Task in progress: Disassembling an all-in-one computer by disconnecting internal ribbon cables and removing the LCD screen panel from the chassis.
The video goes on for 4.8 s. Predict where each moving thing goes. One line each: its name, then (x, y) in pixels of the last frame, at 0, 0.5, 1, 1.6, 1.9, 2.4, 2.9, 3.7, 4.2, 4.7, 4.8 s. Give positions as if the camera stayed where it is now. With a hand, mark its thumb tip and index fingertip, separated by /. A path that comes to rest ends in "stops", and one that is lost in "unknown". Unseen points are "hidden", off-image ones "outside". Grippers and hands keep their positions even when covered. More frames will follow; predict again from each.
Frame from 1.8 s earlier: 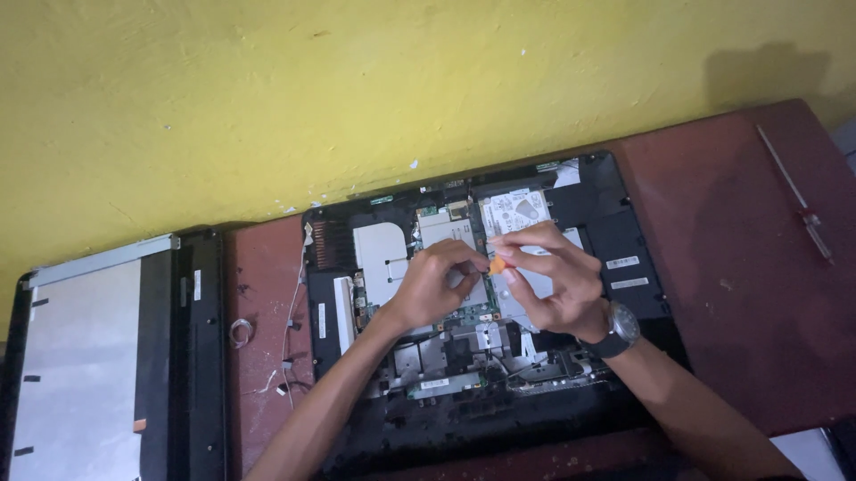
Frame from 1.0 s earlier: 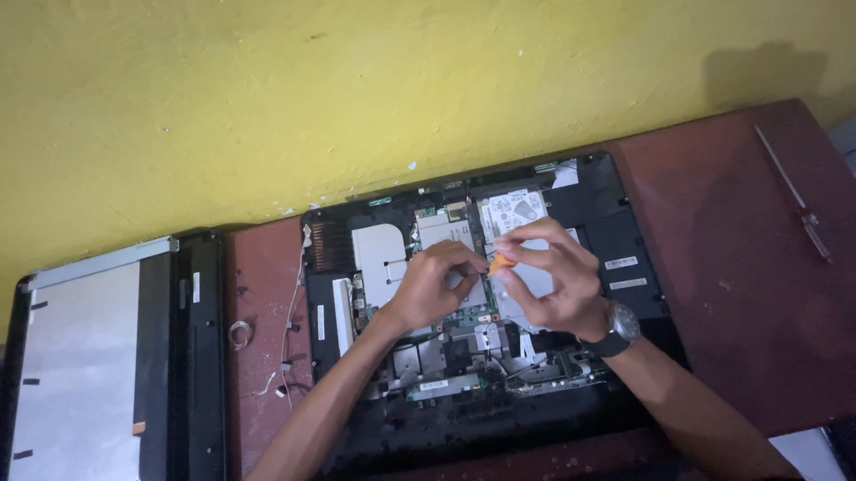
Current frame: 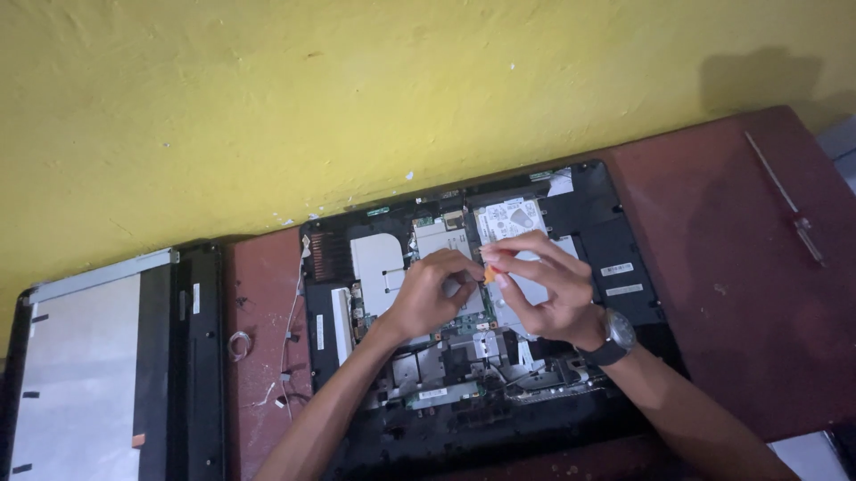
orange screwdriver: (490, 274) (490, 275) (491, 275) (491, 282) (493, 284) (500, 277) (651, 255) (696, 256) (677, 263) (630, 284) (588, 310)
left hand: (471, 285)/(483, 277) (472, 286)/(483, 277) (472, 286)/(483, 277) (471, 287)/(481, 279) (472, 286)/(481, 279) (473, 289)/(480, 280) (467, 286)/(489, 271) (136, 420)/(127, 414) outside (95, 472)/(67, 472) (146, 436)/(132, 438)
right hand: (495, 272)/(482, 261) (493, 272)/(483, 261) (493, 272)/(482, 259) (492, 279)/(480, 267) (491, 280)/(483, 272) (489, 267)/(485, 254) (649, 205)/(706, 208) (709, 243)/(724, 239) (706, 237)/(685, 229) (663, 277)/(664, 260) (629, 281)/(628, 272)

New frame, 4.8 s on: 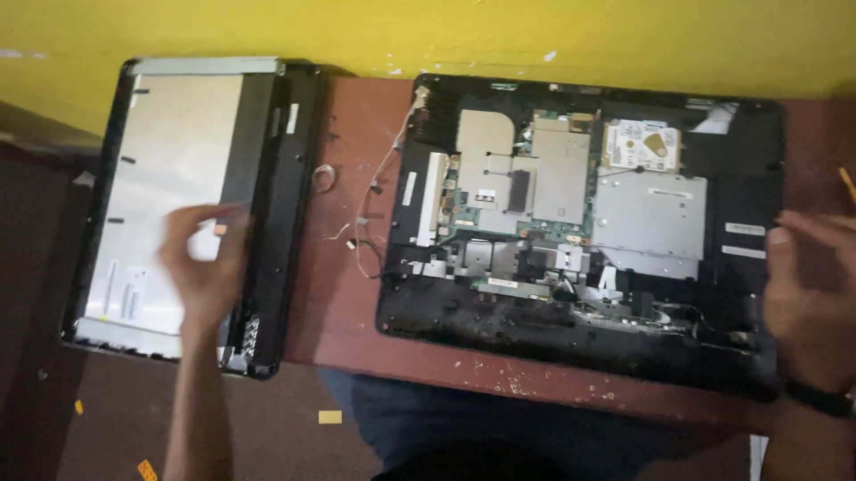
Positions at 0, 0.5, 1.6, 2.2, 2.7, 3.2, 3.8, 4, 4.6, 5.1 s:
small coiled grey cable: (324, 178) (329, 176) (563, 305) (549, 301) (570, 311) (559, 306) (569, 271) (567, 271) (562, 277) (555, 264)
left hand: (242, 218)/(234, 212) (330, 181)/(327, 170) (549, 309)/(551, 282) (550, 299)/(555, 286) (552, 314)/(557, 297) (550, 298)/(556, 282) (568, 260)/(587, 248) (536, 257)/(576, 247) (533, 272)/(553, 275) (524, 266)/(548, 267)
right hand: (782, 231)/(786, 221) (638, 271)/(641, 266) (572, 304)/(581, 287) (560, 307)/(569, 291) (594, 294)/(591, 291) (584, 323)/(594, 313) (584, 296)/(584, 299) (570, 291)/(564, 302) (563, 294)/(554, 298) (558, 277)/(551, 285)

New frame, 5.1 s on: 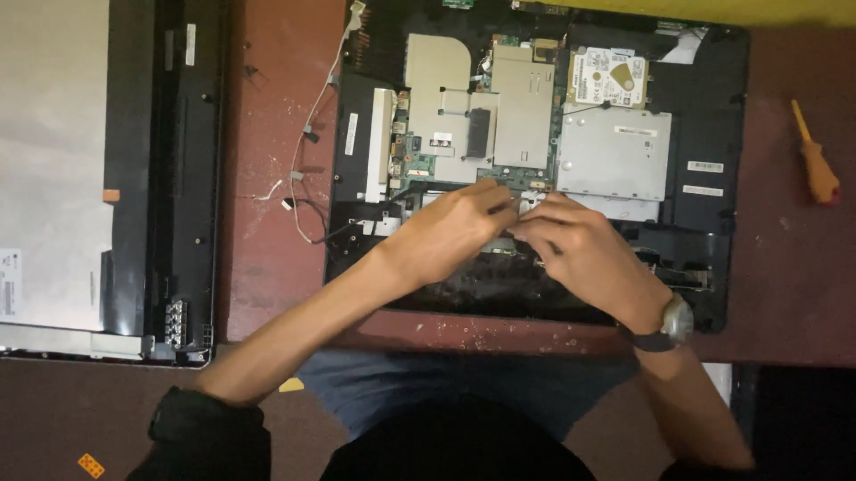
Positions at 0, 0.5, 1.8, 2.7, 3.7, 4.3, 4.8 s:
small coiled grey cable: (516, 218) (521, 217) (508, 238) (511, 232) (513, 234) (511, 230) (512, 227)
left hand: (485, 222)/(511, 223) (480, 230)/(515, 225) (488, 246)/(492, 253) (496, 253)/(494, 255) (492, 236)/(501, 229) (496, 249)/(498, 252) (501, 260)/(497, 263)
right hand: (521, 233)/(514, 242) (522, 218)/(517, 180) (517, 236)/(487, 179) (521, 227)/(516, 181) (521, 233)/(510, 226) (514, 235)/(515, 225) (518, 231)/(508, 221)

